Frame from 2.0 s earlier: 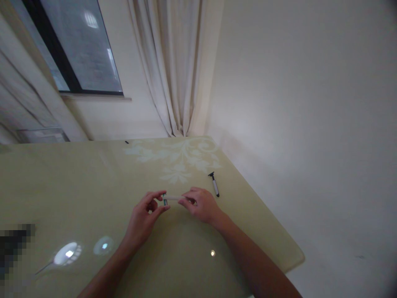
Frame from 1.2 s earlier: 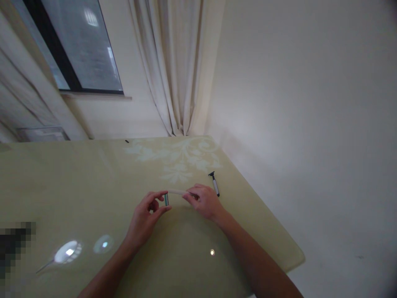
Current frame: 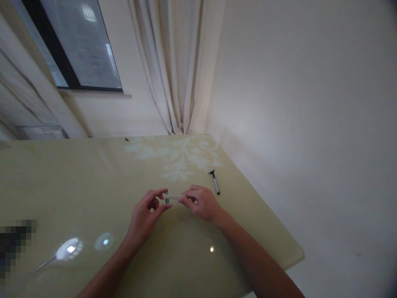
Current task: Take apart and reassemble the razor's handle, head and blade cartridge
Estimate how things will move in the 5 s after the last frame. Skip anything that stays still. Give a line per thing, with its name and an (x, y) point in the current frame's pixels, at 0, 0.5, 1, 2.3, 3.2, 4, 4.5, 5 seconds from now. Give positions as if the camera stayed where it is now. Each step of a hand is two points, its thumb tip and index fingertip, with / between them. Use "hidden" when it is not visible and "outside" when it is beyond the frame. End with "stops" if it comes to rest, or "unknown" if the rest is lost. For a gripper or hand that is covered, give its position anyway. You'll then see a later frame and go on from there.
white toothbrush: (180, 197) (182, 195) (178, 200) (177, 200) (184, 194) (184, 195) (201, 176) (226, 170)
green and black blade cartridge: (167, 198) (166, 197) (165, 196) (165, 196) (168, 199) (165, 197) (165, 198) (193, 190)
left hand: (170, 202)/(168, 190) (169, 202)/(167, 190) (168, 201)/(166, 190) (167, 201)/(165, 190) (170, 204)/(168, 191) (169, 202)/(166, 190) (168, 201)/(165, 192) (192, 192)/(190, 185)
right hand: (180, 199)/(182, 200) (181, 199)/(183, 200) (179, 201)/(182, 202) (179, 202)/(182, 203) (181, 197)/(184, 199) (182, 200)/(184, 201) (199, 176)/(202, 186) (222, 169)/(220, 172)

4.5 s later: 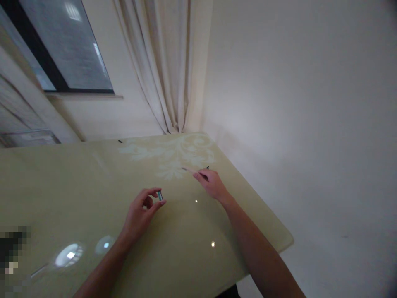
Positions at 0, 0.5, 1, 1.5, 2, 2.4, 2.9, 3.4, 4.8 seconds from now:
white toothbrush: (195, 173) (221, 166) (222, 172) hidden hidden hidden (224, 176) stops
green and black blade cartridge: (160, 196) (189, 187) (200, 180) (200, 180) (198, 180) (199, 180) (199, 180) (199, 180) hidden
left hand: (164, 200)/(161, 191) (189, 190)/(187, 183) (198, 182)/(195, 176) stops
right hand: (194, 173)/(198, 183) (218, 166)/(215, 168) (219, 171)/(218, 172) (206, 174)/(209, 175) (208, 174)/(208, 176) (207, 175)/(207, 176) (203, 172)/(203, 173) (172, 197)/(171, 190) (184, 184)/(183, 184)

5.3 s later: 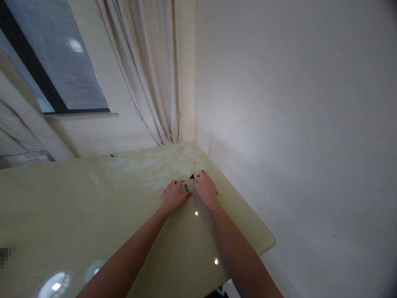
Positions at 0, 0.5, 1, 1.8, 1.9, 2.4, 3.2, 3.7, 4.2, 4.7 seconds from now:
black and silver razor handle: (197, 181) (197, 183) (184, 187) (162, 214) (162, 215) (162, 211) (161, 202) (154, 201) (152, 198) (146, 202)
green and black blade cartridge: (186, 188) (174, 190) (115, 209) (106, 208) stops
green and black blade cartridge: (192, 175) (192, 176) (179, 176) (151, 212) (151, 214) (149, 212) (134, 206) (134, 205) (133, 199) (137, 202)
left hand: (189, 192)/(184, 182) (174, 193)/(174, 188) (117, 211)/(116, 208) (154, 219)/(157, 204) (155, 220)/(158, 206) (152, 217)/(154, 204) (136, 208)/(136, 202) (132, 207)/(135, 200) (133, 202)/(135, 197) (137, 207)/(141, 198)
right hand: (196, 179)/(197, 177) (197, 183)/(197, 183) (185, 185)/(181, 188) (159, 209)/(163, 222) (158, 211)/(164, 223) (160, 208)/(165, 221) (160, 206)/(160, 200) (151, 198)/(152, 194) (149, 200)/(149, 197) (138, 203)/(138, 206)

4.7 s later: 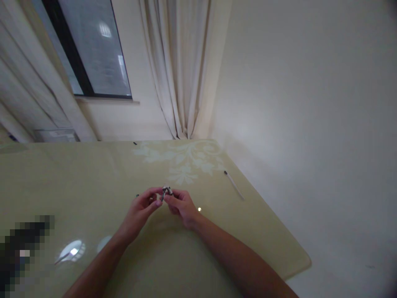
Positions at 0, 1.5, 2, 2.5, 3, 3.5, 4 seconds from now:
black and silver razor handle: (173, 196) (173, 201) (173, 201) (174, 201) (173, 200) (169, 196) (151, 207)
green and black blade cartridge: (163, 195) (161, 199) (161, 199) (163, 199) (163, 197) (155, 187) (153, 191)
left hand: (162, 199)/(164, 191) (161, 203)/(163, 192) (162, 204)/(163, 192) (164, 204)/(165, 194) (163, 202)/(165, 191) (155, 191)/(157, 185) (154, 186)/(151, 189)
right hand: (165, 196)/(163, 199) (170, 196)/(163, 209) (169, 198)/(162, 206) (169, 199)/(165, 208) (170, 197)/(165, 207) (180, 182)/(178, 184) (226, 175)/(225, 175)

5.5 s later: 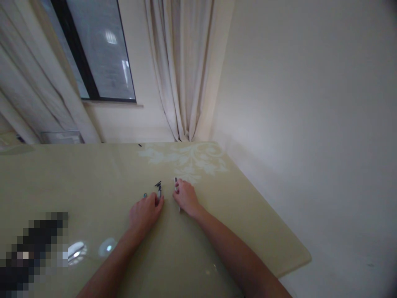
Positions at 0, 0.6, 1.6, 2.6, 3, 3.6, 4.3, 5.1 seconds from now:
black and silver razor handle: (159, 195) (157, 199) (193, 198) (189, 210) (190, 202) (215, 181) (203, 193) (200, 201)
green and black blade cartridge: (145, 196) (145, 196) (145, 196) (145, 196) (145, 196) (145, 196) (145, 196) (189, 207)
green and black blade cartridge: (158, 184) (156, 184) (187, 187) (180, 208) (175, 199) (200, 187) (203, 187) (208, 187)
left hand: (163, 196)/(157, 206) (145, 192)/(141, 200) (179, 204)/(177, 197) (184, 214)/(185, 202) (181, 204)/(181, 191) (203, 191)/(201, 184) (139, 202)/(135, 192) (189, 214)/(188, 200)
right hand: (175, 192)/(174, 188) (197, 194)/(198, 198) (195, 194)/(193, 206) (190, 205)/(200, 217) (195, 193)/(198, 211) (221, 170)/(213, 184) (207, 181)/(202, 200) (189, 209)/(187, 207)

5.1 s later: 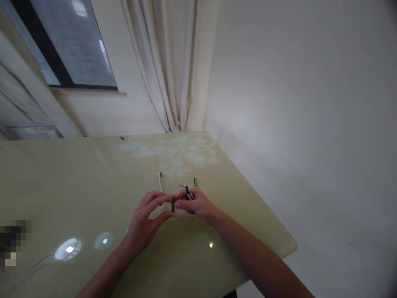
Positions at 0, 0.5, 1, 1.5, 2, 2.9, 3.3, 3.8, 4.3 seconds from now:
black and silver razor handle: (189, 195) (188, 197) (186, 212) (185, 206) (184, 201) (184, 203) stops
left hand: (174, 211)/(174, 196) (175, 213)/(175, 194) (174, 206)/(177, 206) (171, 212)/(173, 203) (167, 212)/(167, 197) stops
right hand: (173, 206)/(173, 203) (173, 209)/(174, 207) (177, 214)/(174, 205) (178, 212)/(176, 202) (179, 207)/(178, 205) (177, 208)/(174, 207) (177, 209)/(173, 207) stops

